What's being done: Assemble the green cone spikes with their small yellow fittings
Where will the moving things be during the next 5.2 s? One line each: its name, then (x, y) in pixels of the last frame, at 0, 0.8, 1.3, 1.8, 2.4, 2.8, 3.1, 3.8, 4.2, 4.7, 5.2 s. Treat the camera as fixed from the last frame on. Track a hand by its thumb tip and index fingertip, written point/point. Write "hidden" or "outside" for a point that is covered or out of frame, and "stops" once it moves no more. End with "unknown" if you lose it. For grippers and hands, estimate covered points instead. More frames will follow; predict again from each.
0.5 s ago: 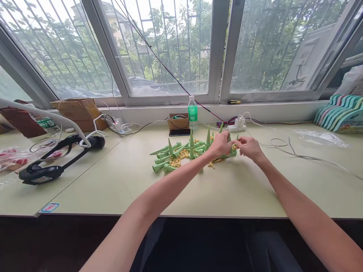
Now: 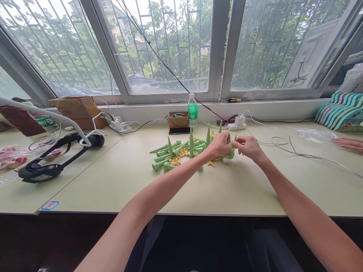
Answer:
green cone spike: (229, 141) (226, 140) (226, 140) (228, 144) (232, 145) (230, 145) (229, 148) (227, 153) (227, 153) hidden hidden
left hand: (235, 143)/(229, 143) (229, 130)/(220, 132) (230, 133)/(222, 134) (231, 135)/(222, 136) (237, 145)/(231, 144) (233, 144)/(229, 145) (232, 146)/(230, 146) (233, 137)/(233, 135) (184, 132)/(184, 137) (164, 137)/(164, 146) (170, 143)/(163, 153)
right hand: (232, 143)/(235, 147) (229, 143)/(235, 150) (230, 145)/(231, 150) (234, 142)/(238, 147) (236, 141)/(240, 146) (232, 141)/(235, 146) (232, 141)/(233, 147) (231, 140)/(233, 148) (242, 131)/(241, 140) (219, 158)/(212, 157) (218, 159)/(212, 156)

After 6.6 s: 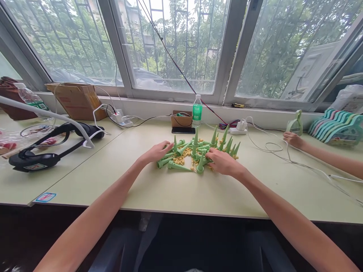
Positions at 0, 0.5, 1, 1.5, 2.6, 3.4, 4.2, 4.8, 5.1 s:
right hand: (210, 162)/(209, 163) (209, 163)/(208, 163) (207, 165)/(206, 165) (206, 165)/(203, 159) (203, 161)/(201, 161) unknown

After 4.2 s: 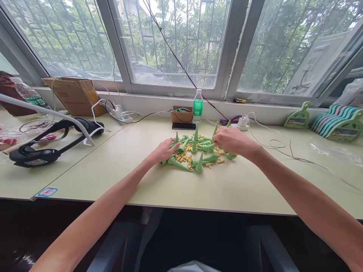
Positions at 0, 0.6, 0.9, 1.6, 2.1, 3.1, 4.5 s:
right hand: (218, 142)/(220, 147) (222, 144)/(224, 150) (223, 145)/(225, 151) (226, 144)/(224, 149) (230, 146)/(225, 149) (225, 158)/(222, 159) (225, 163)/(219, 158)

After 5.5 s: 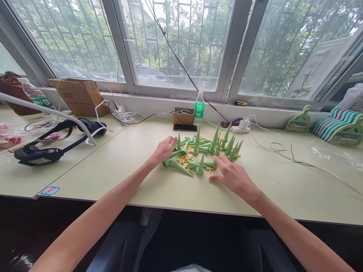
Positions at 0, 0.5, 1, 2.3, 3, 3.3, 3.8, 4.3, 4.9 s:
green cone spike: (200, 167) (200, 167) (200, 167) (208, 147) (204, 160) (204, 161) (200, 160) (198, 155) (197, 155)
left hand: (177, 137)/(176, 145) (176, 138)/(176, 146) (172, 134)/(173, 141) (197, 159)/(189, 166) (197, 162)/(188, 169) (199, 163)/(191, 169) (199, 166)/(195, 168) (197, 162)/(189, 164) (196, 162)/(189, 165)
right hand: (211, 175)/(213, 161) (201, 169)/(206, 163) (205, 161)/(201, 158) (205, 146)/(208, 149) (197, 154)/(210, 158) (198, 153)/(209, 159) (200, 151)/(208, 161) (202, 166)/(207, 166) (202, 165)/(206, 168)

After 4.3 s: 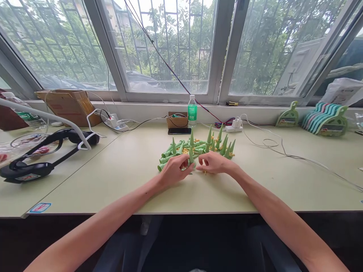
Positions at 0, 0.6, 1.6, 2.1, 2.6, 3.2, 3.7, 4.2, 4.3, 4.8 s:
green cone spike: (191, 158) (190, 158) (191, 160) (191, 160) (190, 157) (187, 157) (192, 163) (198, 161) (199, 161) (190, 152)
left hand: (192, 164)/(185, 168) (192, 165)/(185, 168) (191, 165)/(190, 167) (192, 165)/(190, 167) (193, 162)/(189, 165) (193, 160)/(192, 160) (195, 167)/(194, 166) (200, 164)/(200, 164) (200, 163)/(201, 163) (196, 153)/(196, 154)
right hand: (198, 168)/(203, 168) (198, 167)/(202, 169) (229, 135)/(231, 139) (228, 135)/(229, 139) (216, 138)/(215, 140) (200, 148)/(198, 151) (202, 153)/(198, 157) (205, 151)/(202, 153) (207, 150)/(204, 152) (207, 147)/(203, 147)

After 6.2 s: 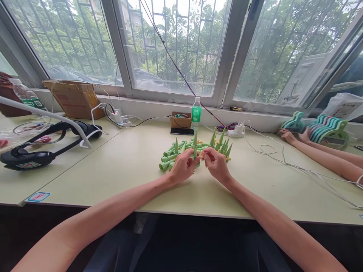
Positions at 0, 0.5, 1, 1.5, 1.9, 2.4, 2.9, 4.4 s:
left hand: (200, 157)/(197, 160) (201, 159)/(196, 161) (199, 156)/(198, 155) (201, 158)/(199, 160) (200, 157)/(198, 159) (199, 157)/(197, 159) (198, 155)/(195, 156) (193, 156)/(196, 152)
right hand: (203, 153)/(202, 156) (202, 153)/(202, 156) (201, 155)/(199, 157) (201, 156)/(199, 157) (201, 155)/(199, 159) (201, 154)/(201, 162) (201, 154)/(202, 160) (208, 147)/(211, 159)

